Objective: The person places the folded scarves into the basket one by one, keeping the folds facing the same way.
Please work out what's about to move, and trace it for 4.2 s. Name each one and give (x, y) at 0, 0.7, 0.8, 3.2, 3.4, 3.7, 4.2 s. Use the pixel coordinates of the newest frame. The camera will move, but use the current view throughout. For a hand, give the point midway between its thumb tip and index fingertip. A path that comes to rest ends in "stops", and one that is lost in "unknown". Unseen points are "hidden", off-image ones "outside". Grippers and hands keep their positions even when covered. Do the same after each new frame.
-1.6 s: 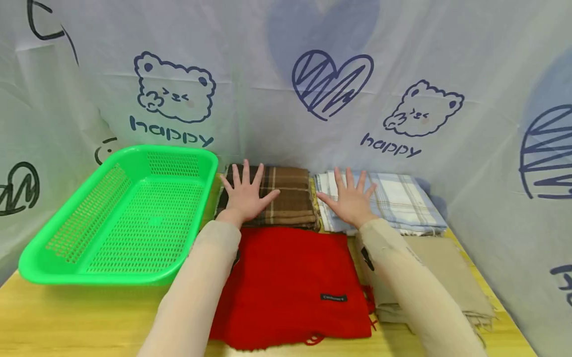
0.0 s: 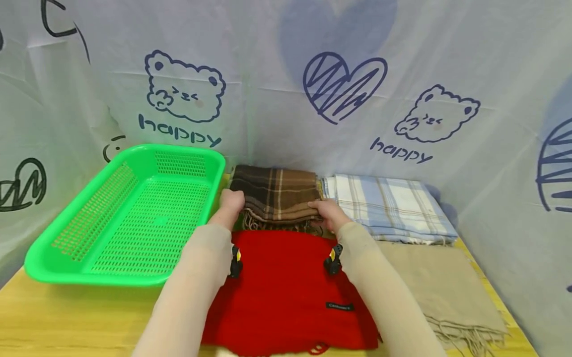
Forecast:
brown plaid scarf: (276, 196) (291, 214) (289, 215) (307, 249) (307, 250) (306, 250) (303, 228)
right hand: (304, 201) (326, 217) (328, 223) (339, 224) (343, 228) (336, 233) (336, 214)

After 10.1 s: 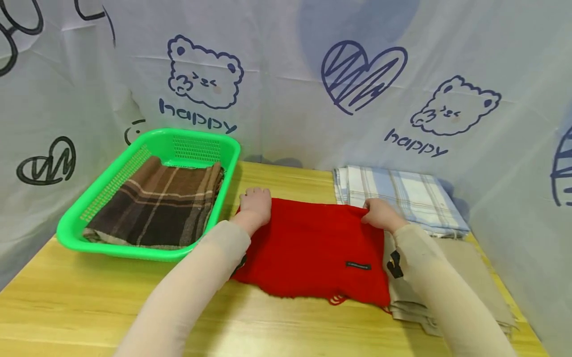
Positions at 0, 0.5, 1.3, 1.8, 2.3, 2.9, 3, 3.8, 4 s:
red scarf: (311, 248) (311, 250) (306, 259) (308, 259) (303, 259) (304, 254) (304, 245) (301, 239) (306, 233)
left hand: (265, 203) (256, 207) (264, 233) (264, 231) (263, 246) (266, 217) (266, 213) (263, 212) (268, 201)
right hand: (359, 217) (355, 229) (348, 202) (347, 256) (327, 221) (327, 224) (327, 217) (318, 207) (324, 198)

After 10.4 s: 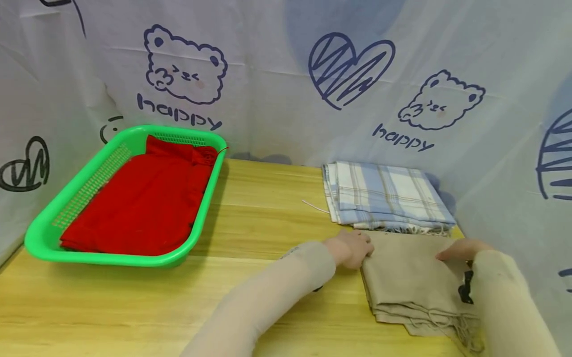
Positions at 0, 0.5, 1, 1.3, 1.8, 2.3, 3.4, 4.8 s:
beige scarf: (413, 275) (399, 280) (394, 278) (371, 256) (351, 240) (329, 243) (299, 257) (290, 235)
left hand: (360, 253) (337, 245) (331, 241) (317, 232) (297, 212) (280, 235) (261, 243) (258, 214)

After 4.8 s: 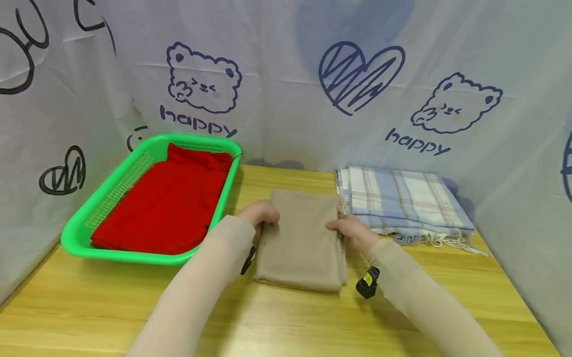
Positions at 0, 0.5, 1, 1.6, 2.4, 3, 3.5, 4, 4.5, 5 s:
beige scarf: (302, 239) (304, 213) (297, 195) (261, 170) (191, 172) (157, 187) (160, 206) (147, 206) stops
left hand: (270, 218) (274, 191) (265, 173) (233, 150) (177, 152) unknown
right hand: (321, 221) (326, 197) (322, 177) (295, 154) (236, 155) (203, 169) (192, 191) (194, 209) (280, 177) (369, 201)

